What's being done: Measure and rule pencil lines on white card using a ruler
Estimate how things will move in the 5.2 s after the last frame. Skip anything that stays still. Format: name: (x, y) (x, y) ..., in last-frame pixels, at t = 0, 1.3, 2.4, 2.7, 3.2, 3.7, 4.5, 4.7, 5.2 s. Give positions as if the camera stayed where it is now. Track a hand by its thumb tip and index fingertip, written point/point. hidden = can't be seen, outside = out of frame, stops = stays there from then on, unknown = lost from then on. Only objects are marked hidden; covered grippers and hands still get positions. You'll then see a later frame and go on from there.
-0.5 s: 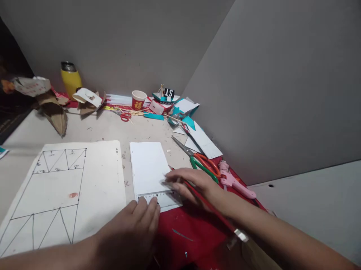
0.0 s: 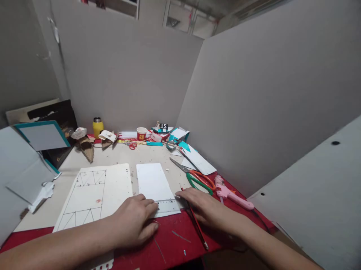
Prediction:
red pencil: (195, 219) (224, 206) (200, 189) (211, 190) (200, 190) (184, 172) (202, 172) (201, 173) (198, 173)
clear plastic ruler: (164, 206) (198, 165) (187, 161) (200, 161) (179, 160) (163, 153) (180, 152) (178, 152) (176, 154)
small white card: (156, 187) (152, 186) (155, 182) (152, 171) (153, 193) (158, 189) (179, 185) (176, 186) (174, 187)
paper sheet with drawn template: (95, 202) (95, 202) (95, 202) (95, 202) (95, 202) (95, 202) (84, 212) (82, 218) (82, 215)
left hand: (157, 226)/(158, 215) (142, 165)/(139, 162) (146, 159)/(145, 158) (135, 155)/(134, 156) (142, 196)/(136, 204) (146, 187)/(143, 192) (133, 212)/(136, 189) (116, 192)/(115, 175) (86, 172)/(84, 168)
right hand: (191, 207)/(175, 197) (200, 192)/(194, 181) (188, 178)/(185, 174) (196, 177)/(192, 172) (185, 179)/(182, 175) (171, 165)/(167, 164) (186, 165)/(185, 167) (184, 165)/(182, 166) (182, 166)/(179, 168)

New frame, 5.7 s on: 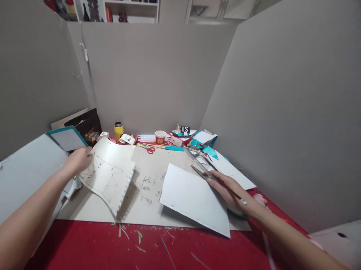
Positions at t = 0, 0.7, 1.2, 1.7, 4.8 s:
small white card: (195, 197) (194, 200) (193, 202) (194, 205) hidden
paper sheet with drawn template: (110, 174) (120, 177) (100, 210) (85, 216) (88, 210)
large white and teal cardboard sheet: (31, 176) (31, 176) (31, 176) (31, 176) (53, 187)
left hand: (98, 156)/(95, 152) (104, 158)/(104, 159) (110, 163)/(108, 159) (107, 166)/(106, 160) (62, 151)/(58, 148)

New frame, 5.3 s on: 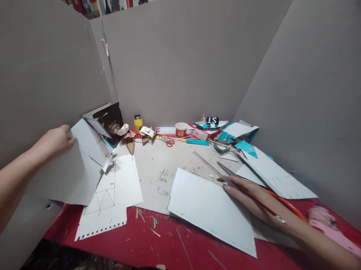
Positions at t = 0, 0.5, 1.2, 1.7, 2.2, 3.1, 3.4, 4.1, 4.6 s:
red pencil: hidden (235, 191) (229, 196) (217, 193) (212, 183) (221, 208) (250, 215) (247, 214) (243, 215)
clear plastic ruler: hidden (197, 166) (194, 172) (193, 174) (195, 170) (187, 182) (196, 186) stops
small white card: hidden (200, 202) (199, 205) (200, 207) (201, 205) (196, 189) stops
large white and teal cardboard sheet: (71, 167) (78, 167) (75, 171) (73, 175) (125, 152) stops
left hand: (79, 139)/(73, 136) (89, 142)/(78, 139) unknown

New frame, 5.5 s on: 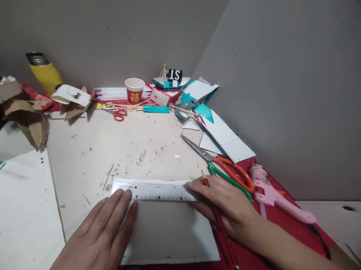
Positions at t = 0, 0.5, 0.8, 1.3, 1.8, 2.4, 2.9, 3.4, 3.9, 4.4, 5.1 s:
red pencil: (220, 221) (224, 226) (252, 235) (232, 237) (241, 238) (235, 234) (231, 244) (231, 248) (224, 244) (224, 244) (214, 238)
clear plastic ruler: (156, 192) (156, 192) (158, 193) (155, 194) (151, 195) (149, 197) stops
left hand: (135, 259)/(137, 210) (137, 262)/(139, 205) (135, 259)/(139, 204) (130, 256)/(134, 208) (129, 262)/(131, 209) (132, 260)/(130, 206) (131, 258)/(137, 209) stops
right hand: (196, 199)/(187, 186) (199, 201)/(189, 188) (213, 204)/(206, 183) (205, 208)/(197, 186) (203, 202)/(195, 181) (205, 210)/(197, 187) (211, 228)/(202, 200) (210, 228)/(199, 201) (205, 221)/(191, 195) (204, 220)/(189, 194) (205, 226)/(190, 203)

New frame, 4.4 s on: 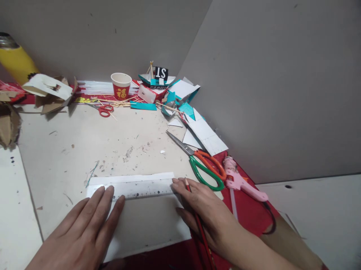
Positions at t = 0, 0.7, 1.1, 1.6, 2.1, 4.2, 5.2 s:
red pencil: (200, 225) (192, 221) (192, 221) (193, 220) (192, 220) (197, 221) (197, 222)
left hand: (117, 250)/(122, 203) (120, 255)/(124, 203) (123, 262)/(122, 202) (121, 261)/(122, 201) (121, 264)/(121, 204) (112, 246)/(121, 206) (111, 242)/(122, 206)
right hand: (185, 207)/(172, 185) (186, 212)/(173, 193) (187, 214)/(174, 194) (186, 213)/(172, 194) (184, 213)/(172, 194) (186, 212)/(175, 197) (185, 213)/(174, 197)

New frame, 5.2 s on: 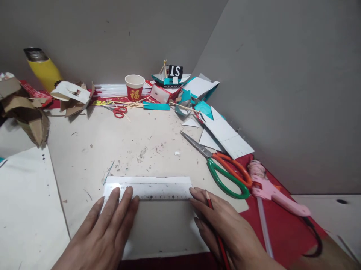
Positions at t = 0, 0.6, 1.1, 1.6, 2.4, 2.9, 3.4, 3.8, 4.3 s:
red pencil: (218, 231) (218, 232) (219, 231) (220, 236) (222, 238) (220, 235) (220, 233) (217, 227) (216, 226)
left hand: (126, 239)/(136, 205) (128, 245)/(134, 206) (133, 243)/(139, 201) (140, 262)/(140, 204) unknown

